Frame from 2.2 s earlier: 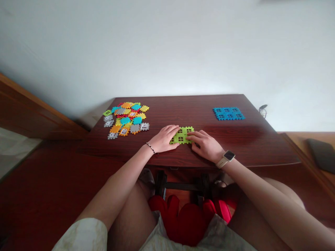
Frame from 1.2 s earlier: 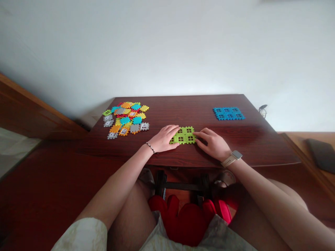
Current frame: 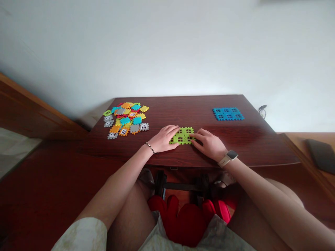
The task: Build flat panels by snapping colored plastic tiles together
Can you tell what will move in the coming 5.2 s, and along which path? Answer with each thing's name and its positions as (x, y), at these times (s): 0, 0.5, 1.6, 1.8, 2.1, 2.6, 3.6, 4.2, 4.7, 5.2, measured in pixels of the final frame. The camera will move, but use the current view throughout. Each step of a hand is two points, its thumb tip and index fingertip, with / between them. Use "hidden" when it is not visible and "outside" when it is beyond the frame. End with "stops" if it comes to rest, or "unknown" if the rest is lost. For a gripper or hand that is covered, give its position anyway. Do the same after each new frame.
right hand: (192, 140)/(189, 136) (189, 141)/(186, 136) (188, 145)/(183, 142) (188, 145)/(183, 143) (190, 143)/(186, 141) (201, 140)/(200, 136) (196, 139)/(194, 135) (193, 143)/(191, 130) (190, 145)/(187, 126) (189, 144)/(187, 126)

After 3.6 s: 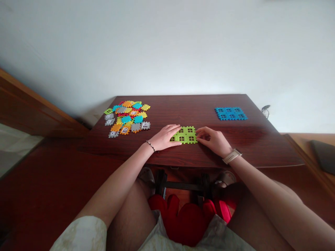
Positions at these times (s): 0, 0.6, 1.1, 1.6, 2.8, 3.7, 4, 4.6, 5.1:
left hand: (182, 143)/(183, 129) (182, 144)/(183, 127) (181, 145)/(184, 127) (181, 146)/(183, 126) (174, 146)/(176, 127) (166, 138)/(166, 132) (168, 137)/(168, 134) stops
right hand: (198, 139)/(196, 134) (195, 142)/(193, 130) (192, 145)/(189, 126) (191, 144)/(189, 126) (185, 145)/(182, 123) (200, 138)/(196, 121) (199, 137)/(195, 122) stops

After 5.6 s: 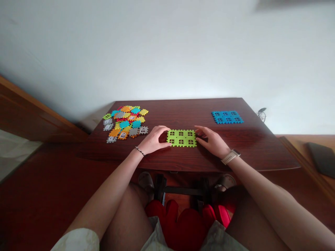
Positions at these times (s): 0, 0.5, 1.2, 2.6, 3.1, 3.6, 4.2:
green tile panel: (181, 138) (182, 138) (189, 132) (226, 117) stops
left hand: (171, 143)/(171, 132) (182, 148)/(184, 128) (189, 140)/(189, 122) (229, 124)/(226, 108) (228, 125)/(226, 108) (228, 126)/(226, 109) (221, 126)/(220, 108)
right hand: (197, 138)/(193, 127) (202, 138)/(198, 129) (212, 140)/(212, 137) (204, 154)/(205, 154) stops

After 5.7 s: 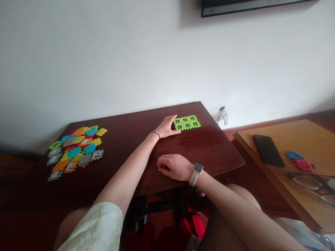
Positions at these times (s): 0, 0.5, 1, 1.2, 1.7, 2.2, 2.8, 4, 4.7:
left hand: (180, 132)/(178, 116) (179, 132)/(178, 116) (179, 133)/(177, 116) (179, 133)/(177, 116) (171, 121)/(173, 113) (166, 126)/(170, 123) (141, 153)/(147, 151) (134, 169)/(139, 162) (134, 169)/(139, 162)
right hand: (160, 170)/(161, 170) (160, 170)/(161, 170) (160, 170)/(160, 170) (160, 170)/(161, 170) (160, 170)/(161, 170) (162, 169)/(162, 170) (161, 164)/(162, 164) (156, 159)/(156, 159) (156, 159)/(156, 159)

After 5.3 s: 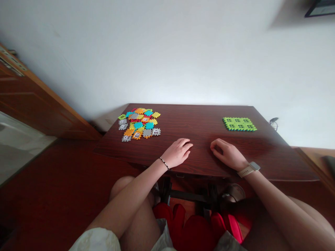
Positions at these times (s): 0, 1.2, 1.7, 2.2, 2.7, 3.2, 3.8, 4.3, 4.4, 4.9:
grey window tile: (127, 139) (127, 139) (127, 139) (126, 139) (127, 138) (129, 138) (142, 130) (169, 131) (175, 132) (196, 135)
left hand: (189, 151)/(194, 147) (147, 134)/(145, 126) (129, 137)/(124, 129) (132, 141)/(126, 129) (131, 139)/(123, 130) (132, 141)/(127, 128) (144, 135)/(140, 121) (171, 136)/(171, 122) (177, 137)/(178, 123) (196, 135)/(195, 124)
right hand: (213, 149)/(212, 150) (213, 149)/(212, 150) (212, 149)/(212, 150) (212, 149)/(212, 150) (212, 149)/(212, 150) (212, 149)/(212, 150) (212, 149)/(212, 151) (212, 149)/(211, 150) (211, 148)/(210, 149) (198, 147)/(199, 131)

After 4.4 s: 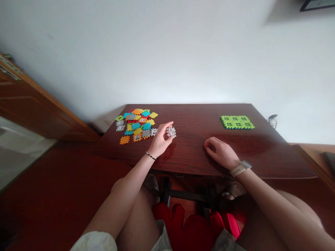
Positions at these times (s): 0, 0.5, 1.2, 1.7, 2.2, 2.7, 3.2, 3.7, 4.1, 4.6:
grey window tile: (171, 132) (192, 134) (197, 132) (197, 133) (195, 134) (194, 135) (193, 136) (191, 140) stops
left hand: (174, 137)/(174, 123) (192, 134)/(191, 124) (193, 131)/(194, 123) (196, 136)/(194, 124) (197, 137)/(194, 128) (193, 139)/(192, 129) (188, 142)/(191, 132) (187, 143)/(188, 137) (184, 143)/(185, 135) (157, 134)/(157, 128)
right hand: (208, 148)/(207, 148) (195, 147)/(195, 130) (198, 140)/(199, 129) (197, 141)/(198, 130) (196, 143)/(196, 131) (195, 143)/(195, 131) (195, 142)/(194, 131) (194, 143)/(192, 138) stops

